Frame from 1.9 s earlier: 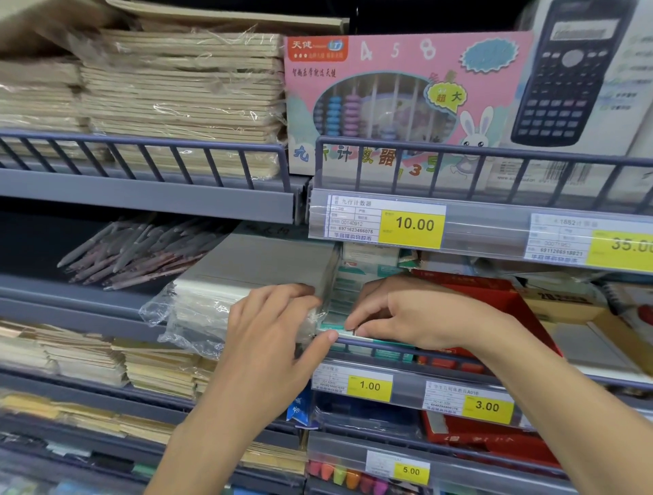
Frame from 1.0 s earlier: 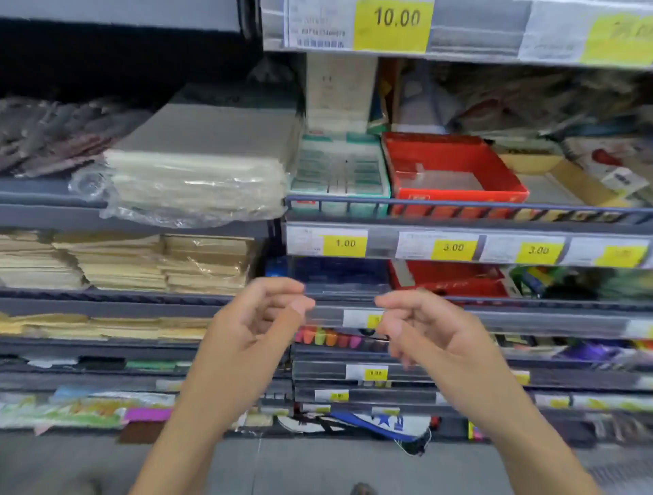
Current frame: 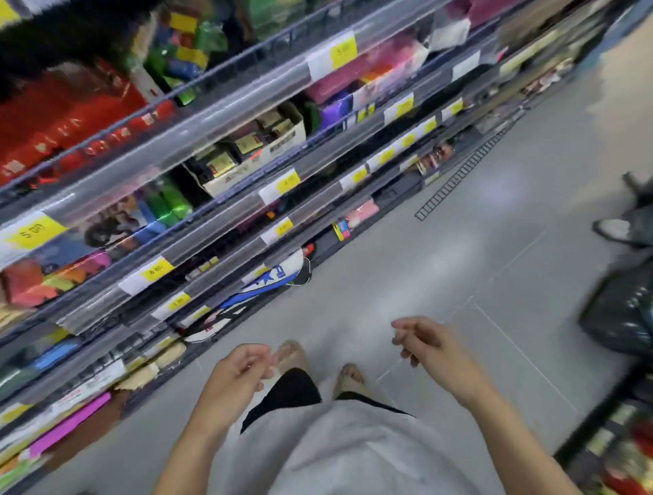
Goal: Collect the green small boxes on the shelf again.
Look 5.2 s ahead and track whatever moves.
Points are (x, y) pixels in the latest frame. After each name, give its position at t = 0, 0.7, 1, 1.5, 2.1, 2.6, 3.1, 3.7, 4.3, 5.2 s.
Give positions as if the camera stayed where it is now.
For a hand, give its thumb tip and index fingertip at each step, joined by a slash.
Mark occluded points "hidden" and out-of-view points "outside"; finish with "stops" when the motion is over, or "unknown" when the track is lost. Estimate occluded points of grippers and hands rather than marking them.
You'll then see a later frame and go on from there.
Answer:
left hand: (267, 356)/(272, 353) (406, 190)/(409, 188) (452, 135)/(453, 135) outside outside outside outside outside outside outside
right hand: (401, 334)/(393, 330) (525, 248)/(518, 240) (558, 193)/(550, 186) (593, 7)/outside outside outside outside outside outside outside

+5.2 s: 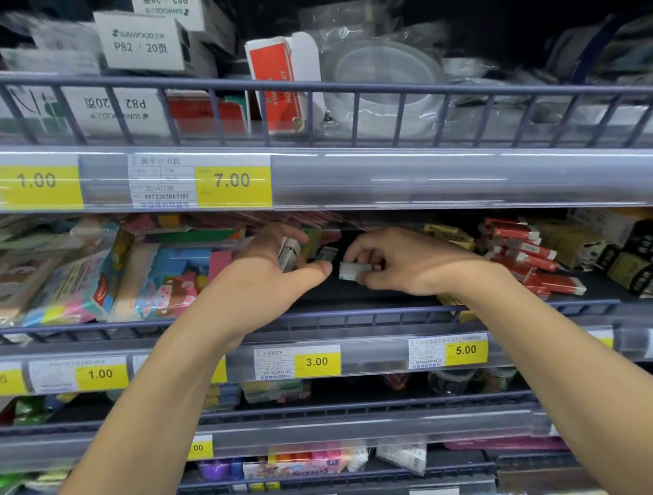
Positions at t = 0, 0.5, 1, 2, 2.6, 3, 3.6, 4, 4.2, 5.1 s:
bunch of small green-and-white boxes: (289, 254) (290, 255) (293, 258) (316, 264) (314, 253) (311, 254) (312, 256) (308, 253) (308, 251) (306, 243)
small green-and-white box: (326, 255) (327, 257) (327, 258) (339, 250) hidden hidden hidden hidden hidden hidden
small green-and-white box: hidden hidden hidden hidden (387, 249) (381, 248) (324, 255) hidden hidden hidden
left hand: (330, 258)/(311, 242) (326, 260)/(312, 256) (312, 262)/(312, 252) (338, 264)/(336, 245) (325, 262)/(335, 246) (344, 260)/(338, 243) (355, 268)/(342, 242) (328, 272)/(335, 252) (338, 256)/(334, 247) (334, 257)/(336, 240)
right hand: (356, 279)/(342, 265) (316, 277)/(290, 265) (340, 267)/(318, 247) (337, 270)/(335, 249) (380, 256)/(371, 233) (373, 252)/(373, 239) (319, 267)/(324, 244) (387, 241)/(386, 226) (381, 254)/(383, 242) (323, 276)/(326, 241)

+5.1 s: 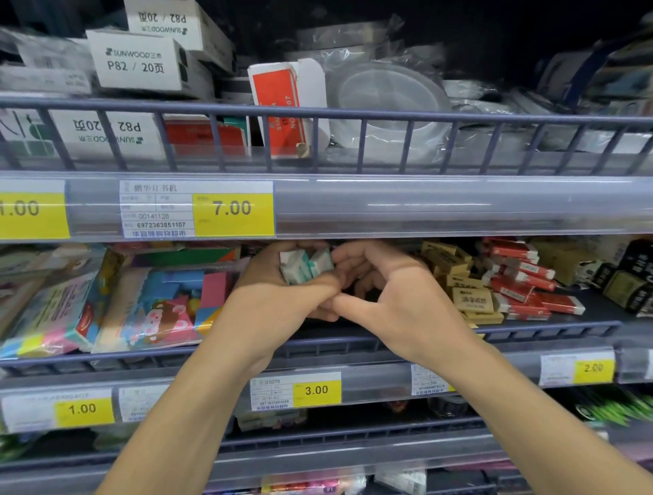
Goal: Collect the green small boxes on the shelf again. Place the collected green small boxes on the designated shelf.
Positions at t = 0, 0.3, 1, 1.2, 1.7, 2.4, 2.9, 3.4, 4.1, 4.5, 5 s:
bunch of small green-and-white boxes: (305, 265) (301, 269) (295, 277) (290, 276) (261, 405) outside hidden hidden outside outside outside
small green-and-white box: hidden hidden (361, 281) (364, 271) (392, 410) outside outside outside outside outside outside
left hand: (334, 279)/(337, 263) (329, 284)/(334, 256) (322, 290)/(323, 262) (323, 288)/(319, 258) (297, 410)/(292, 374) outside outside unknown
right hand: (323, 301)/(327, 264) (337, 303)/(333, 267) (366, 283)/(354, 271) (360, 283)/(352, 262) (394, 429)/(378, 392) outside outside outside outside outside outside

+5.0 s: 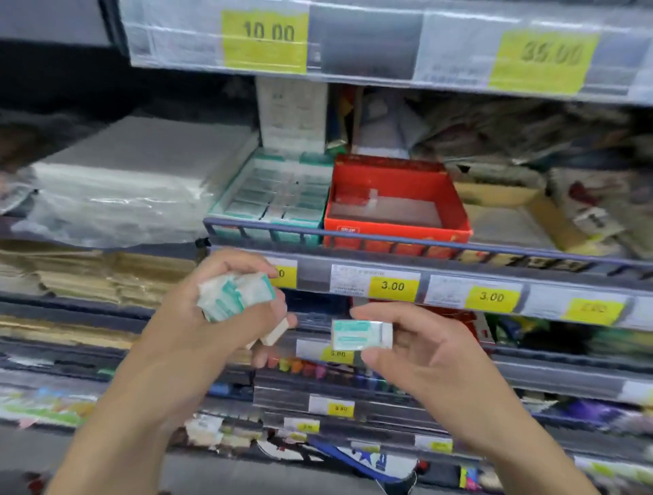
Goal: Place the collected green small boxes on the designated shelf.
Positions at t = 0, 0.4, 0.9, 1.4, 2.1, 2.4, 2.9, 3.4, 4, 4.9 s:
bunch of small green-and-white boxes: (239, 298) (189, 225) (163, 206) (159, 208) (174, 200) (174, 197) (161, 183) (166, 201) (168, 198) (174, 186)
small green-and-white box: (361, 335) (335, 206) (294, 192) (276, 217) (280, 221) (286, 216) hidden hidden hidden hidden
left hand: (280, 307)/(267, 276) (235, 228)/(228, 199) (208, 213)/(205, 182) (202, 210)/(199, 184) (218, 206)/(210, 178) (220, 204)/(212, 175) (207, 161)/(212, 160) (213, 215)/(204, 172) (210, 204)/(199, 173) (229, 172)/(211, 169)
right hand: (360, 355)/(351, 318) (333, 224)/(328, 187) (299, 182)/(275, 172) (276, 213)/(264, 210) (281, 222)/(277, 216) (278, 209)/(267, 200) (218, 219)/(174, 155) (281, 176)/(269, 149) (267, 173)/(264, 168) (223, 207)/(219, 155)

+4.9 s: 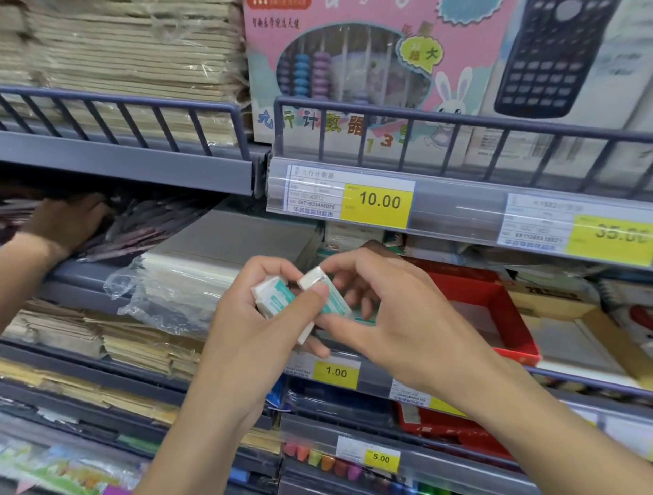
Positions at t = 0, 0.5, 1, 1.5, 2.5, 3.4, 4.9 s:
bunch of small green-and-white boxes: (276, 299) (280, 298) (282, 294) (286, 296) (290, 309) (270, 304) (300, 312)
small green-and-white box: (325, 292) (378, 258) (367, 266) (371, 272) hidden hidden hidden
small green-and-white box: hidden hidden hidden hidden (334, 292) (343, 265) hidden
left hand: (324, 291)/(305, 283) (321, 280)/(291, 309) (322, 286)/(292, 305) (329, 288)/(300, 308) (331, 289)/(327, 285) (296, 309)/(299, 300) (335, 296)/(331, 304)
right hand: (314, 320)/(316, 274) (380, 269)/(370, 251) (367, 268)/(356, 262) (371, 275)/(358, 269) (335, 274)/(331, 265) (344, 273)/(342, 262) (346, 281)/(338, 276)

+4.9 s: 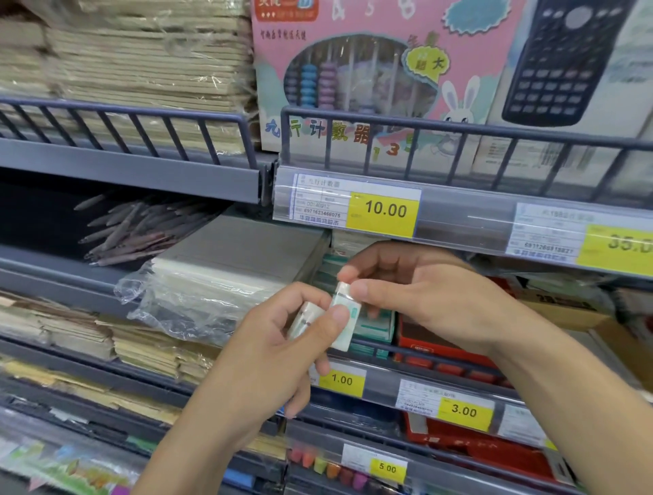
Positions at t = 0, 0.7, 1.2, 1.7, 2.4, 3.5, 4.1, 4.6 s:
small green-and-white box: (344, 315) (335, 298) (382, 277) (371, 292) hidden hidden hidden hidden
small green-and-white box: hidden hidden hidden hidden (338, 316) (322, 295) hidden hidden
small green-and-white box: hidden hidden hidden hidden hidden (274, 305) (306, 293) (363, 264)
left hand: (340, 305)/(336, 312) (333, 298)/(333, 317) (301, 314)/(326, 291) (311, 304)/(323, 300) (330, 307)/(333, 303) (286, 301)/(293, 290) (308, 302)/(313, 279) (323, 300)/(316, 288)
right hand: (351, 289)/(343, 284) (332, 317)/(317, 286) (387, 275)/(376, 272) (376, 291)/(360, 290) (343, 324)/(327, 297) (335, 290)/(335, 291) (335, 315)/(316, 277) (365, 263)/(359, 249)

